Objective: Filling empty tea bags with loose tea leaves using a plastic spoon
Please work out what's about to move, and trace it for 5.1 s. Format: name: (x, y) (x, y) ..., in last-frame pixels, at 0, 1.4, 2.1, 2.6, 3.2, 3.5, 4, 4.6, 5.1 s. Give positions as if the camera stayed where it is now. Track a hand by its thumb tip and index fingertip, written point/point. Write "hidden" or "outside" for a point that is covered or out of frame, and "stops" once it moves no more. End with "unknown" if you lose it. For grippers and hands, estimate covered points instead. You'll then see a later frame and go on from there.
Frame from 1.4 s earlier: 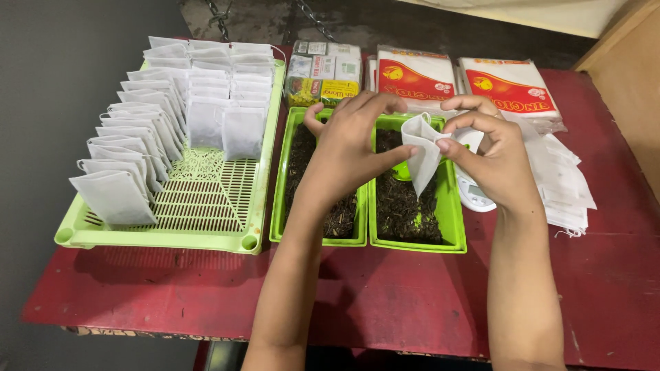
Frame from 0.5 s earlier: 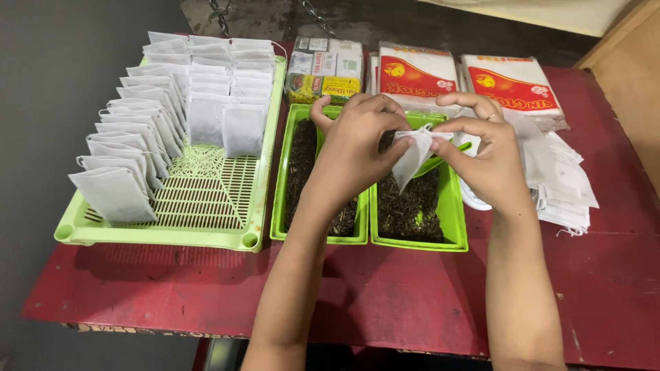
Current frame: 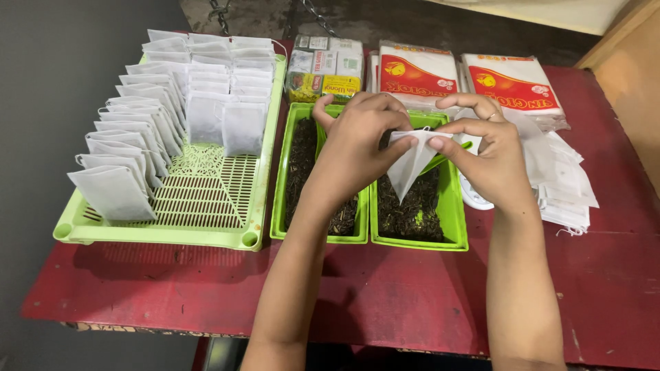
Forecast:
white drawstring tea bag: (409, 160) (424, 154) (412, 143) (412, 144) (411, 146) (411, 146) (403, 150) (393, 159) (402, 157)
green plastic spoon: (434, 161) (434, 161) (427, 165) (412, 168) (416, 171) (419, 178) (441, 158) (474, 140) (455, 124)
left hand: (408, 144)/(409, 139) (408, 188)/(405, 160) (377, 171)/(365, 159) (377, 165)/(371, 153) (374, 165)/(368, 153) (374, 163)/(369, 153) (355, 164)/(353, 165) (347, 169)/(356, 169) (394, 191)/(372, 176)
right hand: (428, 142)/(433, 138) (447, 144)/(454, 135) (462, 144)/(476, 147) (446, 144)/(445, 140) (448, 144)/(447, 140) (441, 154)/(441, 154) (475, 127)/(471, 127) (549, 110)/(541, 119) (532, 123)/(521, 109)

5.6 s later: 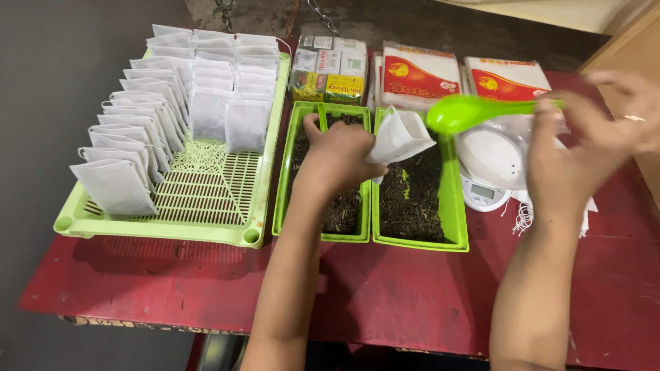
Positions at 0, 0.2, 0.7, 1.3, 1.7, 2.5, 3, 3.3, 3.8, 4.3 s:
white drawstring tea bag: (399, 139) (401, 138) (405, 125) (429, 125) (432, 133) (450, 107) (458, 98) (451, 104) (455, 92) (453, 102)
green plastic spoon: (483, 109) (442, 149) (433, 167) stops
left hand: (384, 172)/(363, 161) (385, 169)/(366, 162) (398, 158)/(373, 151) (429, 164)/(403, 147) (429, 165)/(423, 130) (431, 158)/(422, 151) (428, 146)/(421, 151) (443, 155)/(414, 158) (427, 149)/(427, 143) (426, 158)/(411, 148)
right hand: (555, 101)/(542, 99) (469, 124)/(470, 125) (464, 136)/(469, 135) (446, 138)/(452, 139) (459, 132)/(463, 130) (444, 150)/(441, 130) (450, 141)/(447, 122) (443, 146)/(437, 132) (442, 134)/(447, 124) (435, 142)/(438, 127)

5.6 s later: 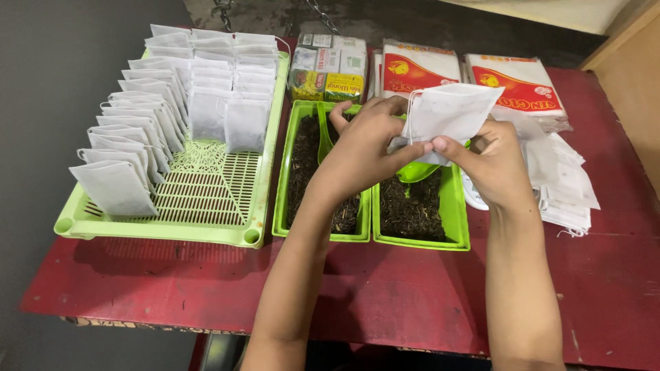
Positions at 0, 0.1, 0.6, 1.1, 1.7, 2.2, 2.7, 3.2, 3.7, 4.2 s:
white drawstring tea bag: (448, 120) (449, 116) (445, 107) (453, 98) (459, 135) (451, 124) (441, 105) (446, 122) (439, 135) (431, 150)
left hand: (431, 152)/(407, 155) (432, 148)/(407, 154) (421, 130)/(411, 141) (431, 156)/(419, 147) (416, 166)/(419, 149) (418, 141)/(413, 140) (421, 132)/(415, 134) (424, 141)/(415, 142) (427, 130)/(428, 123) (427, 132)/(429, 124)
right hand: (432, 148)/(433, 137) (436, 144)/(440, 133) (438, 136)/(440, 126) (446, 128)/(446, 118) (422, 148)/(430, 134) (437, 136)/(434, 122) (442, 129)/(442, 118) (446, 131)/(449, 122) (440, 131)/(441, 117) (433, 142)/(435, 128)

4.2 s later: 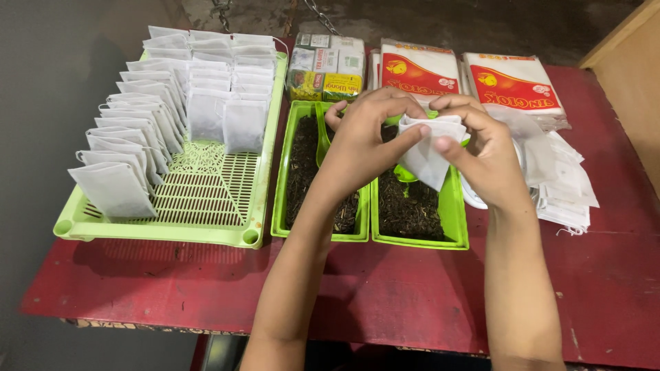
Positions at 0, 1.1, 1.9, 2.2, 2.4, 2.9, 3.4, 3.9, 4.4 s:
white drawstring tea bag: (429, 149) (425, 152) (423, 165) (413, 162) (418, 152) (425, 142) (419, 132) stops
green plastic spoon: (407, 173) (407, 173) (407, 173) (407, 173) (407, 173) (407, 173) (430, 164) (421, 162) (412, 166)
left hand: (424, 132)/(426, 123) (419, 130)/(417, 127) (427, 154)/(426, 140) (421, 145)/(418, 136) (440, 163)/(430, 117) (417, 178)/(398, 152) (397, 166)/(382, 147) stops
right hand: (431, 141)/(433, 127) (436, 133)/(445, 128) (430, 141)/(440, 133) (430, 139)/(435, 130) (435, 136)/(440, 126) (454, 131)/(454, 122) (467, 133)/(472, 130) (452, 144)/(456, 136) (445, 155)/(448, 154)

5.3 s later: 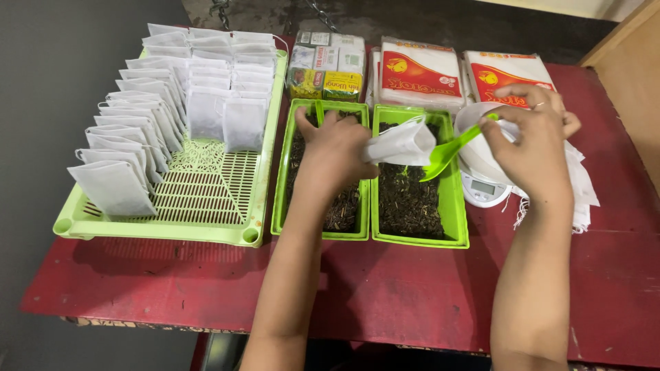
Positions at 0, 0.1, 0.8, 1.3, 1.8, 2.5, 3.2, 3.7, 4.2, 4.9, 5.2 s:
white drawstring tea bag: (402, 144) (393, 142) (400, 153) (397, 148) (394, 148) (396, 151) (392, 153) (394, 149) (391, 144) (411, 142) (425, 141)
green plastic spoon: (452, 148) (462, 144) (479, 113) (488, 98) (425, 161) (432, 161) (471, 119) (482, 98) (430, 154) (427, 169) (427, 169)
left hand: (374, 173)/(362, 159) (361, 171)/(350, 157) (387, 190)/(364, 173) (384, 179)/(362, 170) (375, 172)/(358, 162) (376, 175)/(358, 171) (361, 175)/(353, 172) (383, 175)/(359, 174) (381, 172)/(359, 170) (407, 166)/(376, 163) (416, 183)/(391, 149)
right hand: (484, 121)/(481, 127) (499, 115)/(498, 129) (544, 103)/(533, 98) (569, 106)/(552, 96) (444, 145)/(441, 139) (451, 138)/(451, 139) (543, 97)/(534, 101) (566, 109)/(548, 94) (456, 136)/(457, 134) (424, 167)/(436, 155) (445, 131)/(450, 130)

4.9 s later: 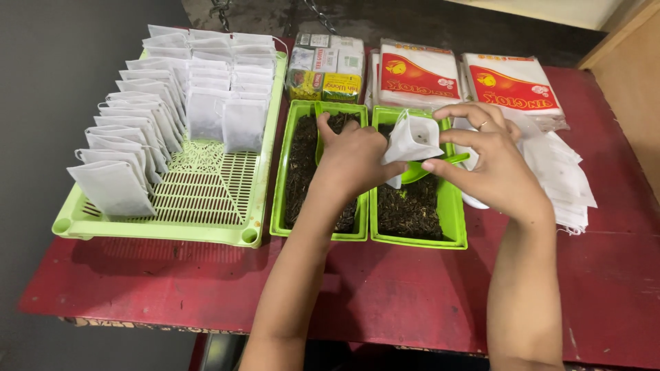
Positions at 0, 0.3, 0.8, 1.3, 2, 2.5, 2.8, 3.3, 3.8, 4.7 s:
white drawstring tea bag: (410, 143) (424, 142) (425, 148) (440, 132) (444, 106) (459, 112) (452, 113) (443, 130) (444, 127) (429, 115)
left hand: (406, 167)/(376, 164) (415, 184)/(390, 150) (427, 145)/(420, 140) (428, 174)/(412, 152) (440, 159)/(422, 137) (427, 154)/(414, 152) (431, 166)/(409, 158) (425, 172)/(415, 152) (429, 147)/(406, 155) (405, 129)/(399, 130)
right hand: (423, 168)/(435, 156) (444, 132)/(448, 132) (442, 133)/(443, 131) (478, 123)/(477, 117) (436, 149)/(438, 140) (436, 150)/(438, 130) (434, 154)/(438, 142) (424, 146)/(428, 134) (434, 140)/(439, 133) (427, 129)/(430, 121)

